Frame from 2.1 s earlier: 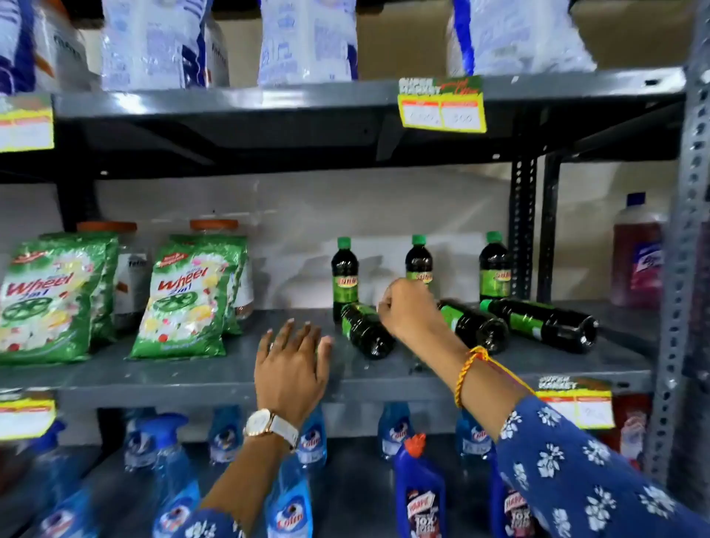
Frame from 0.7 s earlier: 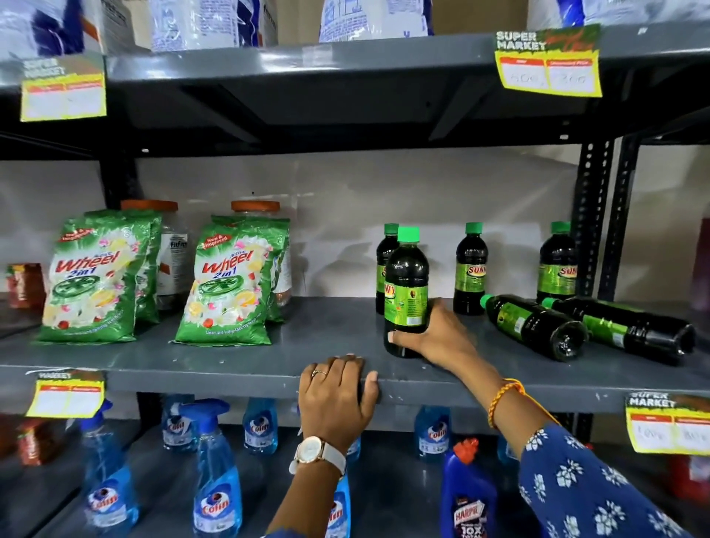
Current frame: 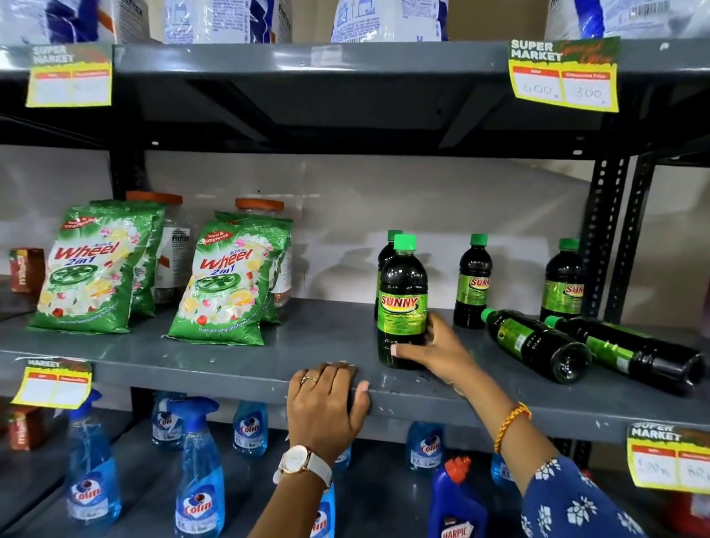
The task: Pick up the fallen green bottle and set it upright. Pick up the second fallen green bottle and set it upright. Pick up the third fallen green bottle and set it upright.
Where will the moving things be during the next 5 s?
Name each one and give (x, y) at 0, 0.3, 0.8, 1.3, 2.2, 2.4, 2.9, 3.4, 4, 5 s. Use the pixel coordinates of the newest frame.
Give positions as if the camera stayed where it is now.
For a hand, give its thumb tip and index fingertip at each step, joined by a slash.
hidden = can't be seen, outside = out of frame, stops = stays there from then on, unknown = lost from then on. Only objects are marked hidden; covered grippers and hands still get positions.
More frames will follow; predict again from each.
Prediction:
dark Sunny bottle with green cap and label: (536, 345) (536, 345) (536, 345) (539, 350) (509, 307) (509, 307) (506, 306) (506, 305) (535, 322) (540, 323)
dark Sunny bottle with green cap and label: (627, 354) (627, 354) (627, 354) (627, 354) (627, 354) (627, 354) (627, 354) (627, 354) (627, 354) (641, 314)
left hand: (360, 372)/(348, 373) (360, 375)/(349, 375) (360, 380)/(348, 384) (509, 390)/(486, 382) (492, 383)/(474, 386) (495, 383)/(475, 386) (494, 383)/(474, 386) (494, 383)/(474, 388) (496, 382)/(477, 387) (647, 389)/(619, 410)
right hand: (389, 351)/(404, 318) (388, 350)/(397, 320) (391, 366)/(395, 334) (507, 307)/(532, 308) (492, 335)/(525, 306) (492, 356)/(520, 322) (492, 350)/(511, 322) (500, 348)/(515, 324) (532, 371)/(537, 339) (641, 326)/(646, 319)

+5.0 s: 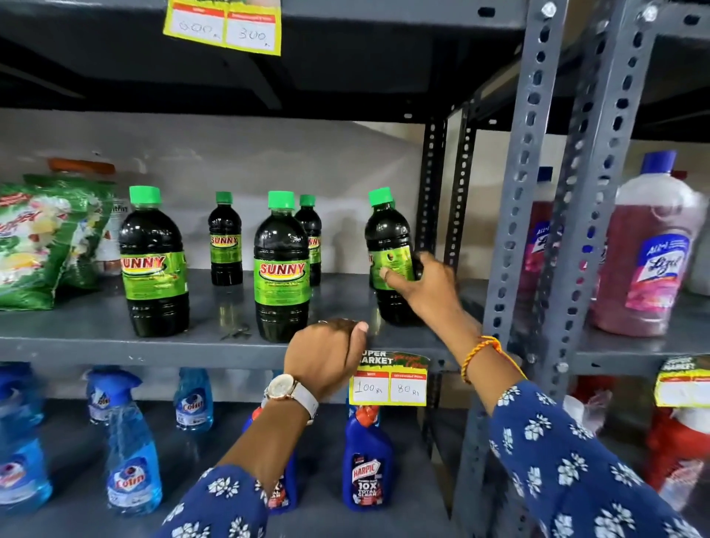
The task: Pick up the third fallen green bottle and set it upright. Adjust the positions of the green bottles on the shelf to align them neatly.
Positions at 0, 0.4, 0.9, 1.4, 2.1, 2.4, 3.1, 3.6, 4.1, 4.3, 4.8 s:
dark Sunny bottle with green cap and label: (392, 258) (393, 264) (396, 263) (394, 262) (401, 271) stops
left hand: (361, 320)/(351, 342) (360, 323)/(353, 342) (359, 323)/(346, 354) (357, 326)/(347, 353) (359, 328)/(349, 355) (361, 328)/(359, 324) (168, 307)/(144, 310) (171, 306)/(146, 317) (280, 302)/(226, 261) (311, 316)/(250, 286) (310, 318)/(259, 305)
right hand: (382, 268)/(397, 264) (381, 278)/(402, 269) (373, 302)/(402, 275) (373, 306)/(399, 276) (389, 319)/(400, 286) (382, 312)/(409, 275) (253, 332)/(299, 301) (252, 331)/(304, 297) (388, 278)/(445, 263) (377, 332)/(399, 303) (377, 327)/(403, 305)

